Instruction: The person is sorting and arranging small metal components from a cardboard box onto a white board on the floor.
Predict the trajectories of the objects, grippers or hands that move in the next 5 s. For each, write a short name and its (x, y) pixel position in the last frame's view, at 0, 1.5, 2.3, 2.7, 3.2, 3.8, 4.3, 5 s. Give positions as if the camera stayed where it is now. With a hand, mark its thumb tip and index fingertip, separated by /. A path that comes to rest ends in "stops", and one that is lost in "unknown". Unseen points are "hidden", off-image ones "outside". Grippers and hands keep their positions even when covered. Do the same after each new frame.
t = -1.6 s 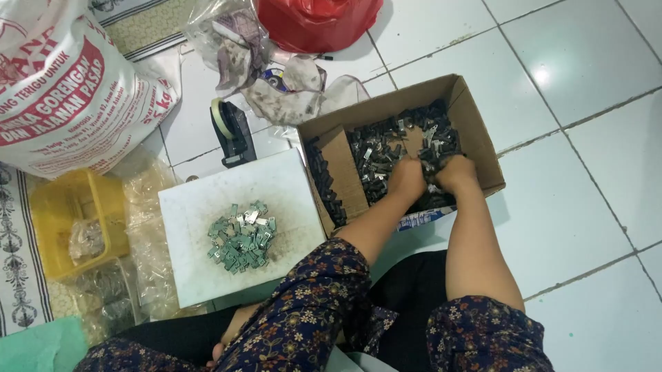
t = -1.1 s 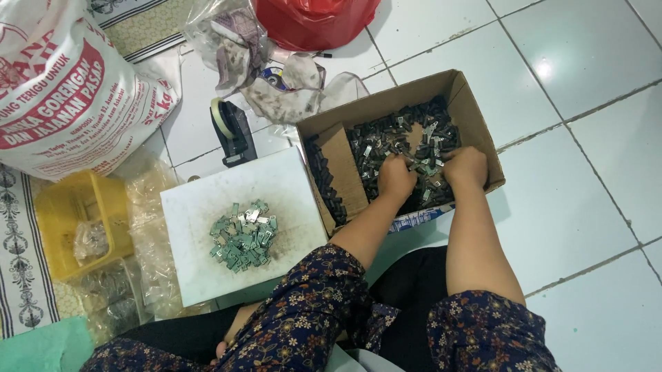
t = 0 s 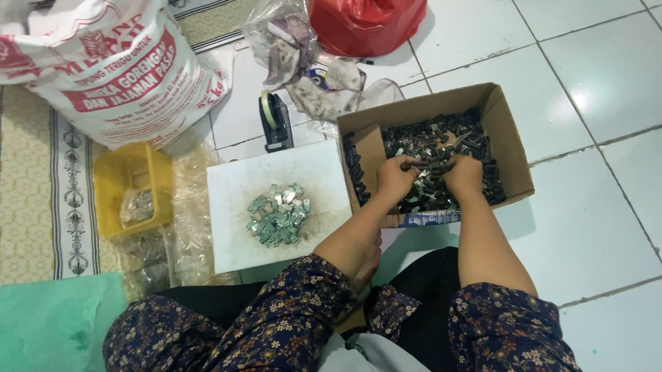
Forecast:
bunch of small metal plates: (422, 165) (429, 167) (320, 218) (274, 222) hidden hidden hidden hidden
left hand: (413, 170)/(417, 163) (427, 169)/(426, 167) (308, 233)/(310, 223) (264, 240)/(254, 212) (331, 209)/(332, 187) (439, 174)/(439, 176) (433, 165)/(435, 159) (441, 161)/(440, 158)
right hand: (453, 169)/(452, 168) (434, 163)/(450, 148) (335, 212)/(333, 187) (286, 217)/(285, 207) (422, 179)/(421, 167) (468, 164)/(466, 153) (455, 161)/(455, 153) (458, 161)/(461, 153)

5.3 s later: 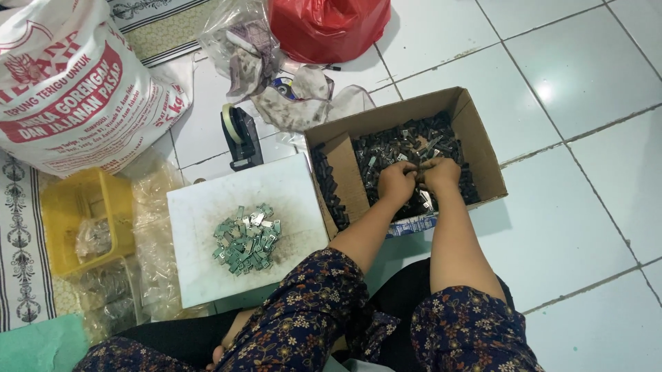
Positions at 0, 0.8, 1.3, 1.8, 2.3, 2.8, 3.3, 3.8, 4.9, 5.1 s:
bunch of small metal plates: (420, 170) (410, 164) (261, 236) hidden hidden hidden hidden hidden hidden hidden
left hand: (412, 175)/(413, 171) (393, 157)/(396, 154) (253, 243)/(249, 233) (220, 264)/(214, 250) (269, 241)/(268, 228) (399, 194)/(400, 183) (404, 186)/(398, 182) (396, 185)/(398, 175) (395, 183)/(396, 169) (387, 175)/(387, 162)
right hand: (424, 177)/(421, 168) (420, 148)/(417, 146) (270, 238)/(263, 217) (270, 235)/(259, 221) (408, 183)/(410, 168) (431, 182)/(424, 166) (421, 183)/(418, 171) (423, 181)/(417, 171) (419, 184)/(408, 168) (414, 187)/(404, 166)

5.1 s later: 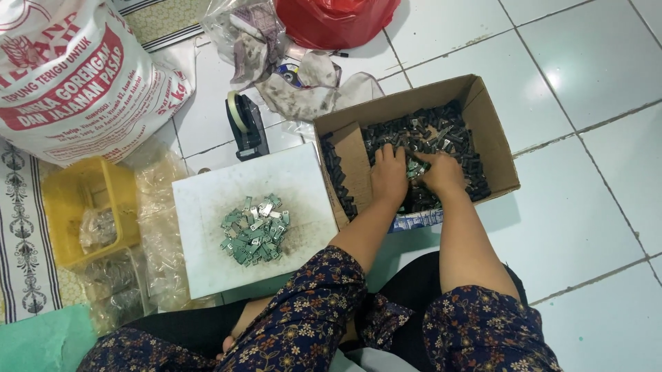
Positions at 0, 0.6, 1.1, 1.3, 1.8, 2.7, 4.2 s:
left hand: (397, 163)/(398, 151) (402, 166)/(403, 163) (406, 175)/(404, 169) (406, 178)/(408, 157) (402, 168)/(404, 163) (405, 168)/(406, 170) (284, 252)/(287, 242)
right hand: (426, 176)/(416, 154) (418, 173)/(415, 157) (417, 173)/(417, 159) (416, 176)/(418, 165) (417, 172)/(420, 164) (426, 173)/(420, 162) (296, 231)/(301, 219)

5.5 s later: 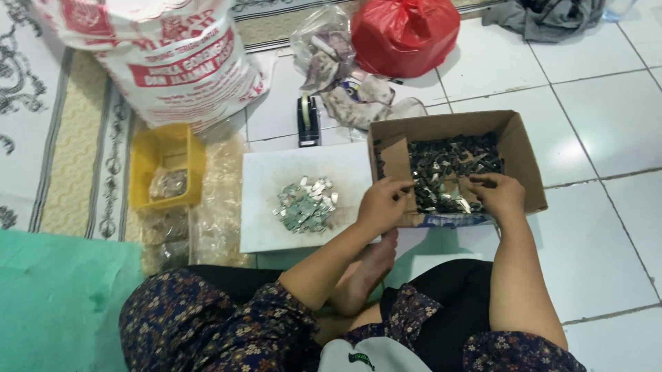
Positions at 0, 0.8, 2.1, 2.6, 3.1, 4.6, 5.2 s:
bunch of small metal plates: hidden hidden (458, 175) (426, 174) (319, 207) hidden hidden
left hand: (405, 197)/(413, 185) (432, 194)/(432, 190) (449, 178)/(445, 173) (421, 180)/(414, 169) (316, 218)/(311, 205) (464, 189)/(467, 184) (442, 197)/(450, 186)
right hand: (472, 189)/(474, 182) (459, 188)/(455, 182) (464, 175)/(470, 173) (426, 178)/(433, 172) (326, 211)/(328, 203) (488, 195)/(487, 197) (475, 194)/(477, 196)

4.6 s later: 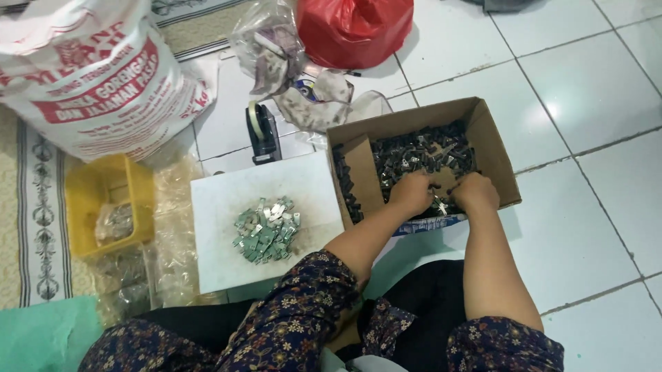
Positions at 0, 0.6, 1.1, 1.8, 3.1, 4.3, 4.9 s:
left hand: (431, 192)/(435, 185) (413, 197)/(420, 184) (415, 180)/(420, 165) (405, 178)/(408, 150) (414, 176)/(411, 173) (421, 167)/(414, 159) (420, 163)/(412, 161)
right hand: (460, 190)/(460, 191) (446, 193)/(449, 193) (466, 167)/(478, 153) (415, 171)/(412, 159) (449, 166)/(453, 154) (449, 160)/(448, 160) (448, 164)/(447, 156)

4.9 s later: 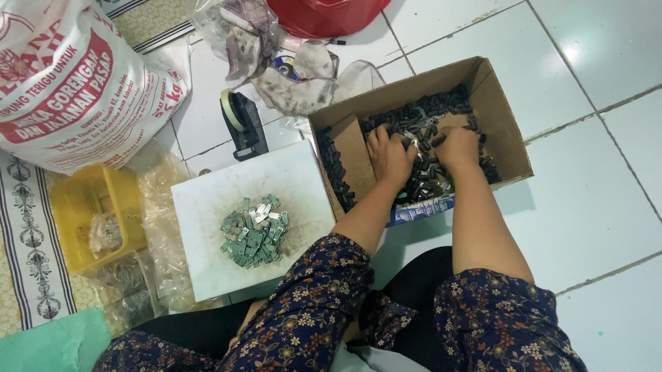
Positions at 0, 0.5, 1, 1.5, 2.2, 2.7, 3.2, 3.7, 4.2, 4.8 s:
bunch of small metal plates: hidden (413, 137) (413, 142) (402, 134) (398, 135) (407, 132) (402, 135) (403, 134) (355, 179) (242, 246)
left hand: (410, 148)/(402, 146) (404, 130)/(398, 130) (403, 140)/(398, 125) (401, 139)/(394, 125) (398, 140)/(396, 126) (403, 139)/(395, 124) (405, 141)/(397, 127) (405, 139)/(398, 128) (359, 183)/(350, 171) (246, 256)/(242, 238)
right hand: (441, 146)/(440, 137) (436, 138)/(445, 125) (416, 131)/(425, 116) (423, 150)/(418, 142) (421, 152)/(425, 147) (419, 131)/(422, 128) (413, 130)/(414, 125) (419, 144)/(419, 143) (414, 153)/(423, 145) (423, 167)/(428, 153)

